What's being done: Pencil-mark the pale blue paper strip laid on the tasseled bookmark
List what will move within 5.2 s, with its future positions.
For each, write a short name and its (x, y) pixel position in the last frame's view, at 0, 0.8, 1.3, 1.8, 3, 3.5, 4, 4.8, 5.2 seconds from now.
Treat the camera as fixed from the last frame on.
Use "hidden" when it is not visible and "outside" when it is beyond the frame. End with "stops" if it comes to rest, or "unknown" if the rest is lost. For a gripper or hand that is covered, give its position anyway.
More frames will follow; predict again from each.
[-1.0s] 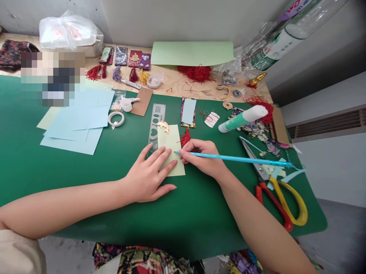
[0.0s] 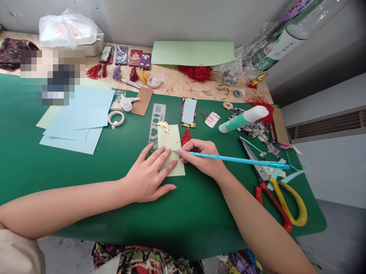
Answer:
long blue pencil: (231, 159) (231, 159) (234, 160) (236, 159) stops

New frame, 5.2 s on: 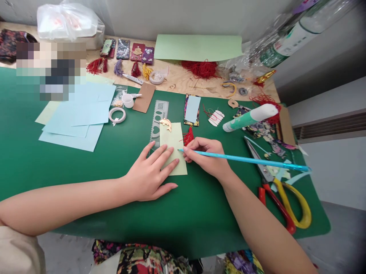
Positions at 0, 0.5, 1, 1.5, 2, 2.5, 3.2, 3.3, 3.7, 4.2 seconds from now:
long blue pencil: (243, 159) (241, 160) (235, 159) (237, 159) (244, 158) (243, 158) (241, 159) (240, 159) (249, 159) (253, 157)

